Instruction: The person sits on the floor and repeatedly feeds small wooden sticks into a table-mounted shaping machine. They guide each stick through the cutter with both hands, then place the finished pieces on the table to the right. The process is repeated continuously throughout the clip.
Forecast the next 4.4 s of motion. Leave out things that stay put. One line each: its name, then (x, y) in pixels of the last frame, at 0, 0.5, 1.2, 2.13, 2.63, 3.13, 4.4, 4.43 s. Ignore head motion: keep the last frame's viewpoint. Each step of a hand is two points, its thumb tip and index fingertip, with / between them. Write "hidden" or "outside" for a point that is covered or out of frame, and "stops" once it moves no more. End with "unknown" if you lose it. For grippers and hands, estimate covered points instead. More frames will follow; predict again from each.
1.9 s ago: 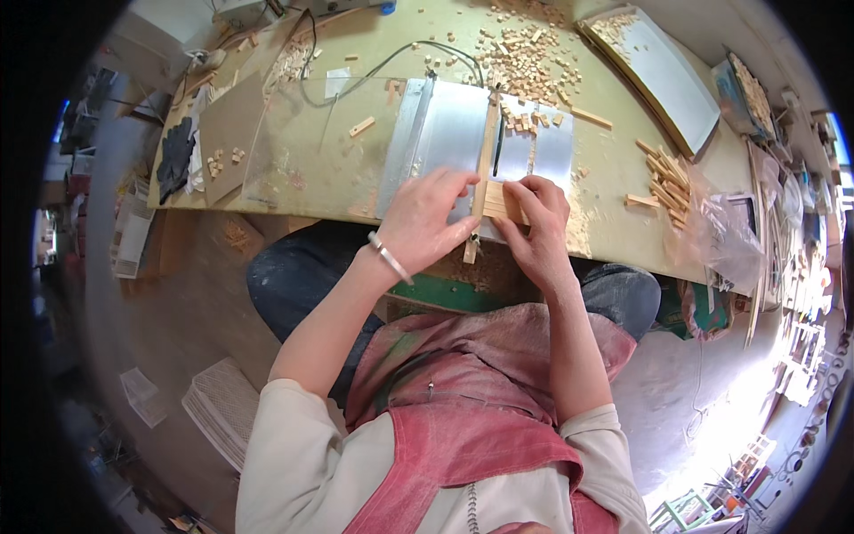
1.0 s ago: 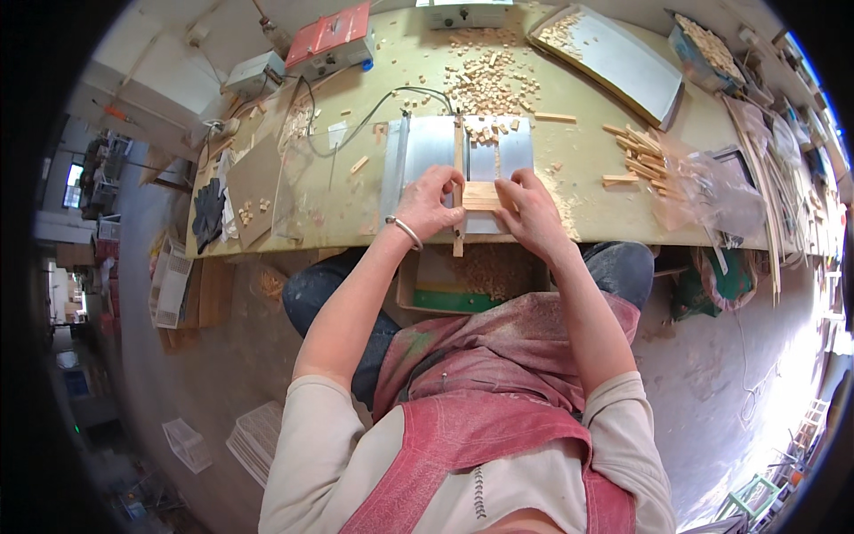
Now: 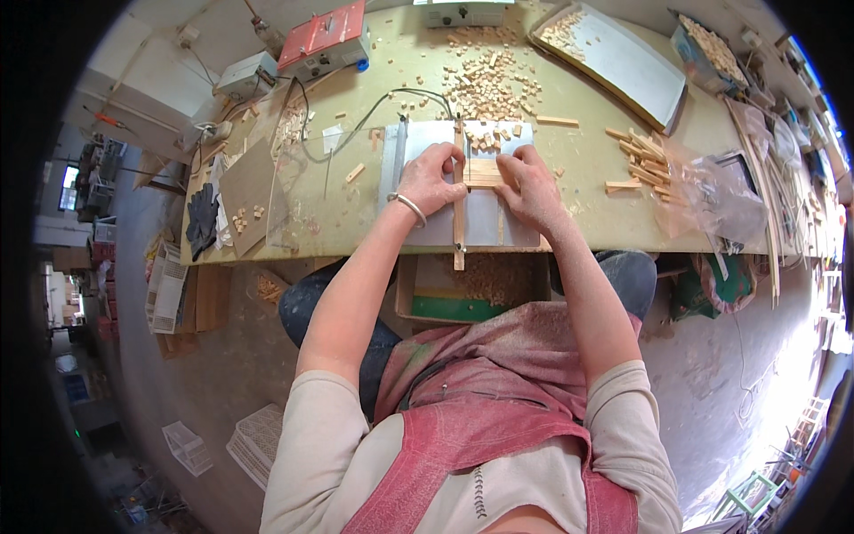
bundle of short wooden sticks: (484, 174) (495, 184) (479, 197) (485, 169) (478, 205) (476, 189) (474, 198) (475, 197)
left hand: (461, 189)/(458, 162) (462, 218)/(456, 191) (460, 212)/(456, 183) (462, 194)/(456, 167) (460, 216)/(454, 189) (461, 203)/(457, 175) (460, 214)/(458, 187) (461, 213)/(458, 185)
right hand: (498, 187)/(500, 163) (506, 198)/(506, 171) (492, 211)/(495, 188) (496, 185)/(496, 156) (489, 220)/(489, 195) (488, 202)/(490, 181) (482, 213)/(483, 191) (482, 211)/(483, 189)

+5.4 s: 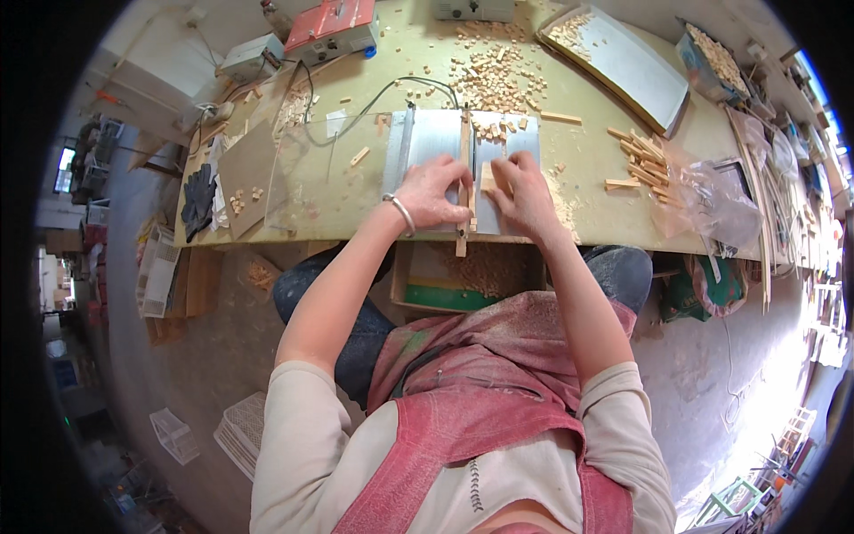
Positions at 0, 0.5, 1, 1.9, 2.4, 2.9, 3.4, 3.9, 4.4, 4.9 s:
bundle of short wooden sticks: (488, 176) (477, 194) (479, 182) (484, 157) (477, 191) (477, 173) (481, 155) (473, 195) (476, 191) (477, 170)
left hand: (464, 206)/(462, 180) (465, 209)/(463, 180) (465, 197)/(462, 169) (466, 183)/(462, 156) (463, 203)/(460, 176) (466, 189)/(463, 161) (466, 172)/(462, 147) (464, 206)/(459, 179) (465, 205)/(461, 178) (465, 184)/(463, 158)
right hand: (490, 191)/(493, 163) (483, 208)/(485, 181) (490, 195)/(493, 177) (492, 172)/(498, 158) (485, 206)/(491, 194) (486, 188)/(492, 176) (485, 169)/(492, 157) (480, 210)/(486, 199) (486, 207)/(491, 195) (486, 187)/(491, 177)

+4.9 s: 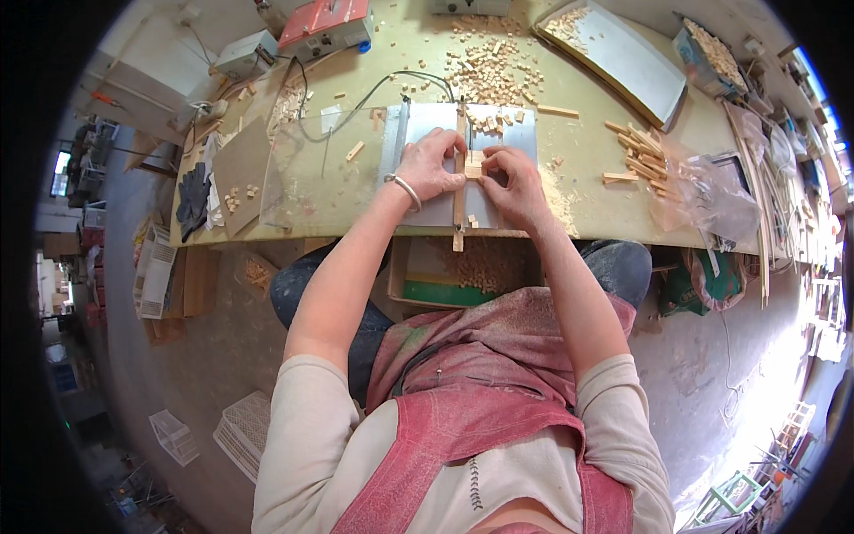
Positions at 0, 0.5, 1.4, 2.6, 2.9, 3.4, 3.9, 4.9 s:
bundle of short wooden sticks: (474, 164) (477, 148) (476, 187) (470, 161) (472, 148) (477, 192) (467, 191) (468, 178)
left hand: (461, 178)/(459, 152) (462, 169)/(458, 143) (464, 212)/(460, 194) (460, 174)/(457, 148) (461, 165)/(458, 139) (462, 204)/(459, 184) (463, 207)/(460, 177) (462, 193)/(458, 165)
right hand: (482, 181)/(487, 171) (483, 164)/(489, 157) (484, 204)/(487, 192) (482, 175)/(482, 166) (481, 163)/(483, 156) (484, 207)/(486, 196) (476, 207)/(475, 199) (492, 200)/(495, 194)

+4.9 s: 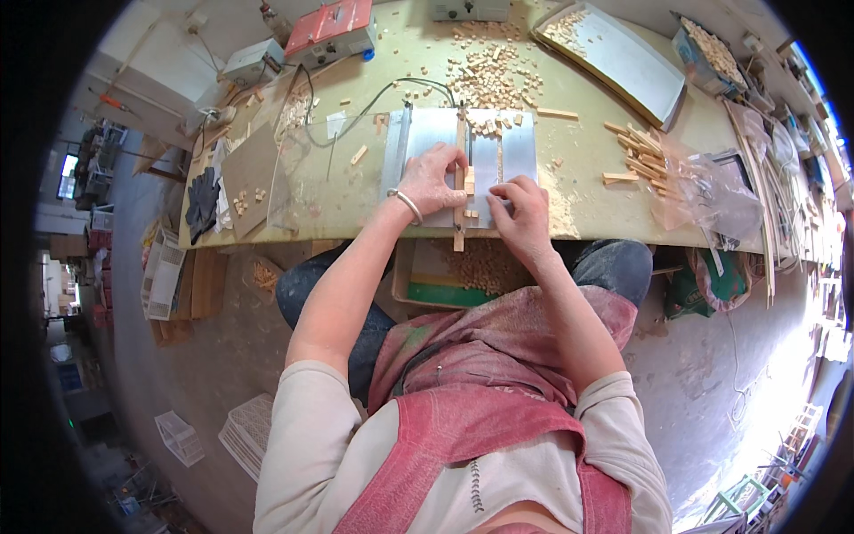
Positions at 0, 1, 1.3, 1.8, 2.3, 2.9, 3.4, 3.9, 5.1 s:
bundle of short wooden sticks: (470, 180) (468, 151) (465, 170) hidden hidden hidden hidden hidden hidden
single wooden stick: (558, 113) (558, 113) (558, 113) (558, 113) (558, 113) (558, 113) (558, 113) (556, 115) (573, 121)
left hand: (463, 195)/(459, 167) (461, 170)/(458, 146) (459, 188)/(456, 162) (458, 232)/(463, 222) (471, 282)/(485, 270) (465, 292)/(472, 285) (350, 195)/(341, 178) (282, 270)/(264, 255) (299, 272)/(291, 269)
right hand: (493, 201)/(495, 195) (599, 191)/(600, 186) (601, 189)/(603, 183) (590, 194)/(591, 191) (582, 159)/(582, 156) (596, 169)/(595, 168) (597, 168)/(598, 167) (573, 129)/(571, 110) (589, 140)/(587, 130)

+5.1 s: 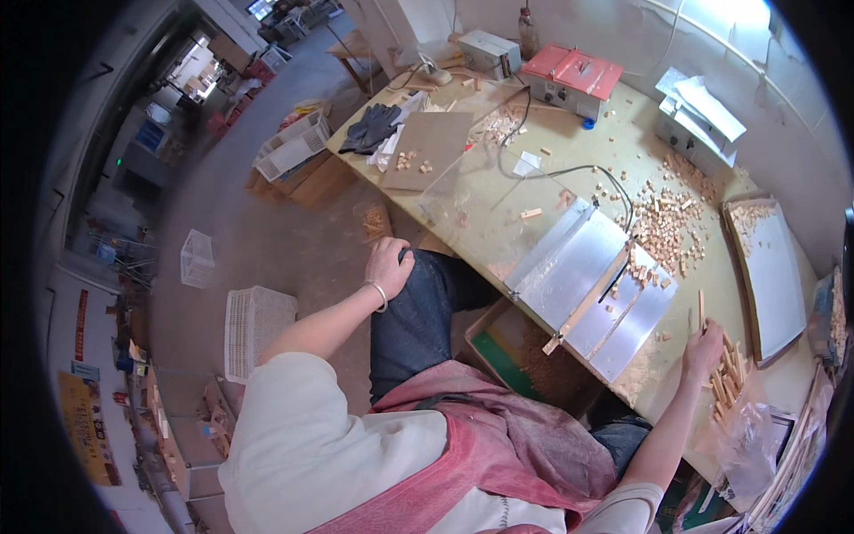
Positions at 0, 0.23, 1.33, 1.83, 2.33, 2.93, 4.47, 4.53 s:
single wooden stick: (702, 310) (703, 348) (708, 390) (694, 403) (678, 374) stops
clear plastic bag: (741, 441) (741, 441) (741, 441) (741, 441) (741, 441) (749, 448) (755, 427) (755, 427)
brown cardboard sheet: (427, 151) (427, 151) (427, 122) (436, 123) stops
left hand: (410, 254)/(406, 246) (406, 212)/(407, 217) (418, 151)/(417, 150) (412, 173)/(412, 173) (409, 187)/(401, 177) (372, 243)/(368, 234) (390, 290)/(390, 282) (391, 290)/(390, 283)
right hand: (701, 332)/(706, 323) (705, 366)/(708, 359) (713, 398)/(715, 396) (708, 401)/(709, 398) (689, 392)/(695, 389) (735, 425)/(762, 443) (693, 378)/(704, 374) (705, 379)/(716, 374)

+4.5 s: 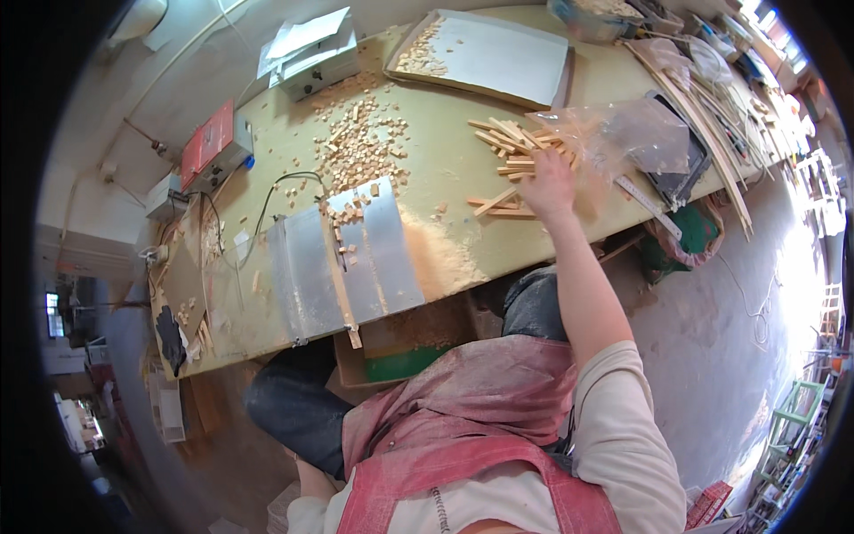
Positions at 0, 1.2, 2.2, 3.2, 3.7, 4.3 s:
bundle of long wooden sticks: hidden (510, 204) (496, 204) (408, 272) (390, 271) (379, 280)
left hand: (297, 411)/(294, 407) (310, 416)/(306, 413) (312, 422)/(308, 419) (256, 392)/(243, 383) (254, 395)/(243, 386) (261, 391)/(254, 382)
right hand: (524, 179)/(529, 164) (526, 201)/(526, 195) (509, 217)/(510, 191) (442, 218)/(443, 200) (423, 219)/(413, 208) (385, 298)/(371, 261)

